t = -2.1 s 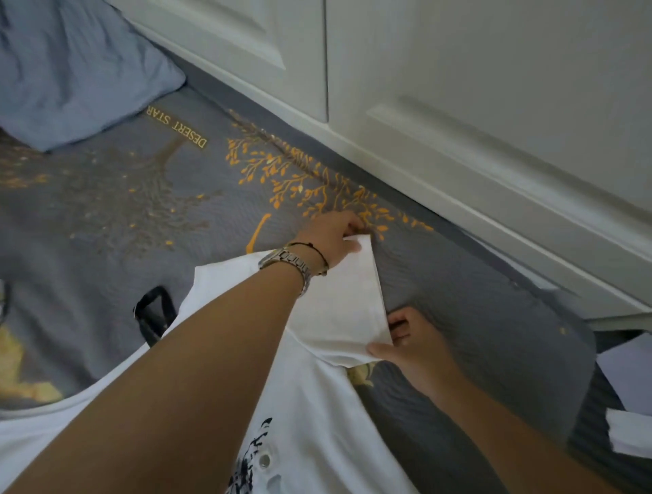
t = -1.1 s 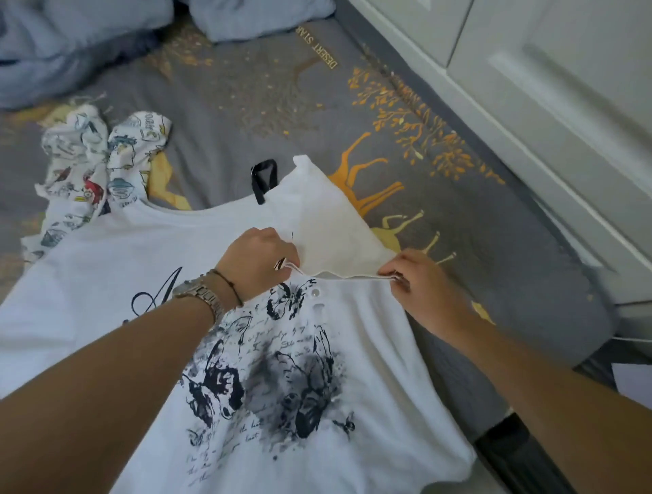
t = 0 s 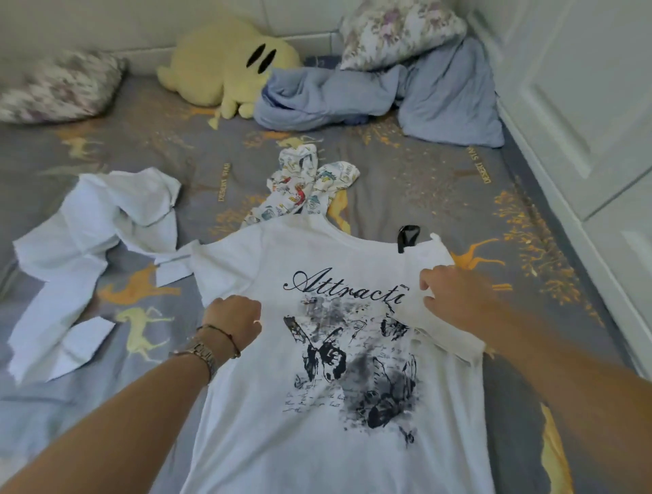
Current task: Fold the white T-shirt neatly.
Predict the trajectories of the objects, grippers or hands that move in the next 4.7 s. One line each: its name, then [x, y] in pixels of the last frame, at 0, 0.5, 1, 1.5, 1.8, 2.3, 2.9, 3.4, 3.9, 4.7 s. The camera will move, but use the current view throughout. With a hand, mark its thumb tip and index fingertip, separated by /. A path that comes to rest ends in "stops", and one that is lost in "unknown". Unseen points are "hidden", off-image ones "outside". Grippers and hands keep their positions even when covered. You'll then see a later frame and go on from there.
white printed T-shirt: [341, 367] [341, 367] [326, 326] [309, 320] [320, 330] [339, 360] [341, 341] [352, 338] [351, 325] [354, 318]
left hand: [257, 315]/[256, 312] [189, 307]/[186, 318] [222, 291]/[203, 292] [217, 296]/[199, 292] [211, 301]/[206, 295] [248, 316]/[263, 312] [282, 264]/[278, 275] [299, 234]/[288, 224] [281, 230]/[281, 223] [290, 212]/[286, 208]
right hand: [427, 286]/[424, 280] [247, 252]/[247, 246] [213, 252]/[209, 237] [202, 248]/[205, 246] [220, 239]/[226, 238] [313, 279]/[304, 284] [354, 269]/[347, 258] [434, 257]/[438, 238] [443, 252]/[452, 235] [451, 235]/[451, 226]

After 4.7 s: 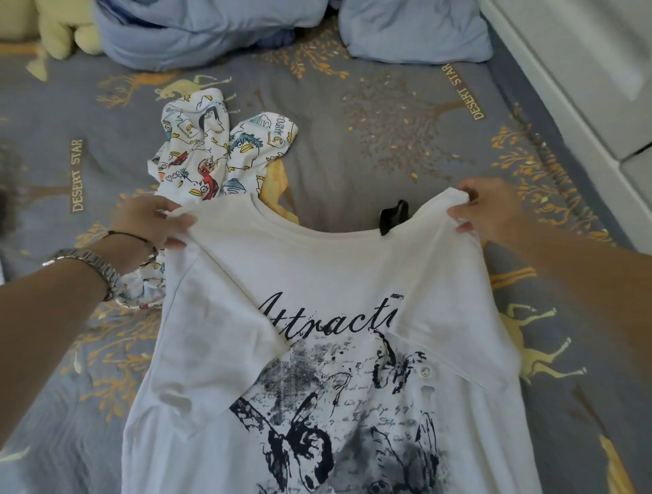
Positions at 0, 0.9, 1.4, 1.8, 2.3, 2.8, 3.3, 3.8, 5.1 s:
white printed T-shirt: [331, 377] [346, 337] [354, 448] [348, 431] [348, 429] [343, 379] [342, 369] [349, 309] [343, 397]
left hand: [193, 219]/[183, 216] [173, 155]/[163, 155] [157, 349]/[158, 348] [165, 377]/[174, 379] [187, 364]/[199, 350] [224, 265]/[236, 253] [209, 275]/[224, 265] [185, 194]/[207, 178] outside
right hand: [449, 213]/[447, 199] [502, 171]/[497, 159] [525, 329]/[501, 321] [493, 384]/[469, 373] [484, 361]/[471, 351] [457, 264]/[444, 249] [461, 276]/[446, 265] [481, 186]/[453, 174] [560, 473]/[511, 454]

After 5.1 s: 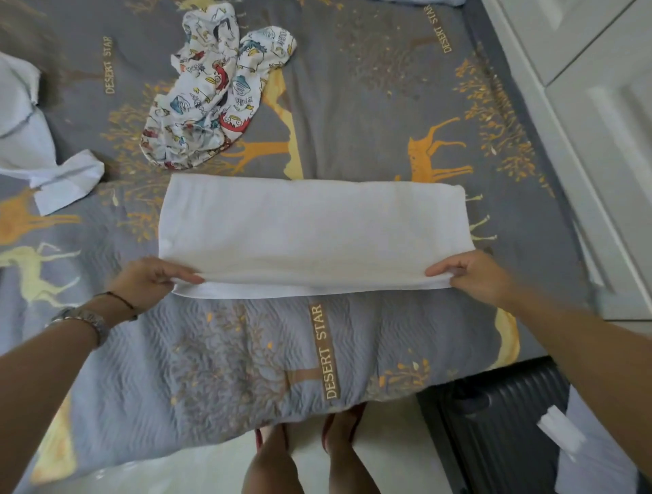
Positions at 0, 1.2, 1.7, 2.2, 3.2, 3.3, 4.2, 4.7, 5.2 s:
white printed T-shirt: [316, 236] [357, 255] [361, 258] [326, 244] [266, 246] [268, 246] [265, 255] [294, 229] [427, 240]
left hand: [167, 283]/[196, 278] [435, 203]/[446, 197] [452, 204]/[464, 207] [447, 158]/[464, 154] [178, 196]/[178, 184] [180, 196]/[175, 185] [189, 251]/[194, 228] [229, 218]/[230, 185] [392, 234]/[380, 204]
right hand: [458, 280]/[429, 272] [453, 269]/[458, 252] [453, 271]/[458, 250] [454, 259]/[468, 232] [171, 281]/[171, 263] [172, 280]/[172, 263] [289, 243]/[291, 213] [351, 217]/[344, 184] [499, 220]/[492, 190]

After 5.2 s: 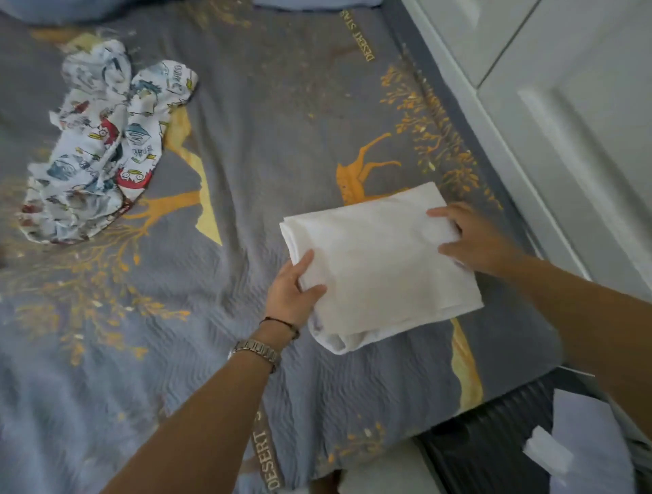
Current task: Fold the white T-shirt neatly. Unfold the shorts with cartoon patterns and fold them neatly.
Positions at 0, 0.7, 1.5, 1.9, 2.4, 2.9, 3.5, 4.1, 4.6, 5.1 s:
white printed T-shirt: [379, 267] [381, 251] stops
cartoon-patterned shorts: [102, 143] [102, 143] [118, 144] [122, 144] [120, 159] [100, 137] [188, 136] outside hidden hidden
left hand: [321, 285]/[306, 250] [171, 252]/[160, 268] [77, 201]/[39, 180] [66, 204]/[51, 207] [25, 238]/[47, 217] [10, 253]/outside [121, 193]/[108, 181] unknown
right hand: [442, 250]/[431, 215] [382, 183]/[386, 176] [179, 194]/[181, 193] [142, 209]/[140, 203] [122, 221]/[113, 207] [104, 150]/[130, 143] outside unknown

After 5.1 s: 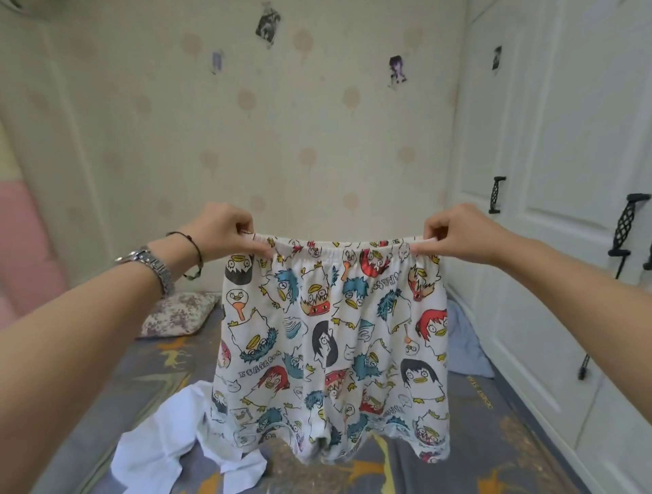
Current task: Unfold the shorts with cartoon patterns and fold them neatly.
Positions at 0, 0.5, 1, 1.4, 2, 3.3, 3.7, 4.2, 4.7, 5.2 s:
cartoon-patterned shorts: [331, 341] [268, 366] [257, 412] [294, 434] [331, 376] outside outside outside outside outside
left hand: [274, 256]/[241, 244] [203, 282]/[182, 271] [210, 339]/[199, 317] [251, 364]/[233, 363] [286, 355]/[279, 354] outside outside outside outside outside
right hand: [408, 250]/[432, 251] [357, 273]/[359, 268] [352, 336]/[353, 318] [368, 363]/[373, 361] [380, 355]/[380, 352] outside outside outside outside/[411, 492] [395, 467]/[391, 452]

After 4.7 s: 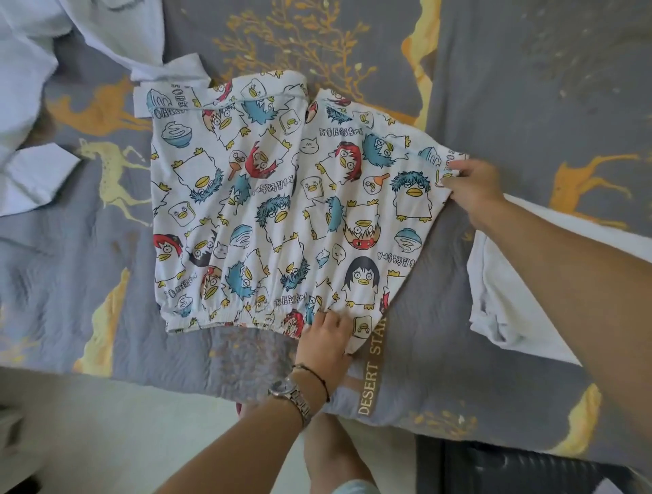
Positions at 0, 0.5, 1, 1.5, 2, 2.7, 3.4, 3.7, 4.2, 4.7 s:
cartoon-patterned shorts: [295, 209] [266, 209] [185, 208] [197, 211] [196, 208] [214, 208] [206, 286] [192, 272] [222, 228] [229, 220]
left hand: [350, 347]/[349, 318] [292, 326]/[293, 326] [155, 296]/[145, 307] [171, 313]/[161, 312] [165, 310]/[153, 307] [181, 366]/[179, 320] [181, 400]/[189, 372] [167, 351]/[163, 338] [176, 176]/[175, 167] [189, 169]/[178, 159]
right hand: [439, 182]/[446, 165] [449, 128]/[450, 100] [244, 46]/[233, 17] [165, 117]/[154, 103] [157, 132]/[152, 118] [252, 330]/[241, 298] [262, 402]/[260, 390] [246, 360]/[244, 337] [251, 182]/[256, 172] [256, 167]/[270, 159]

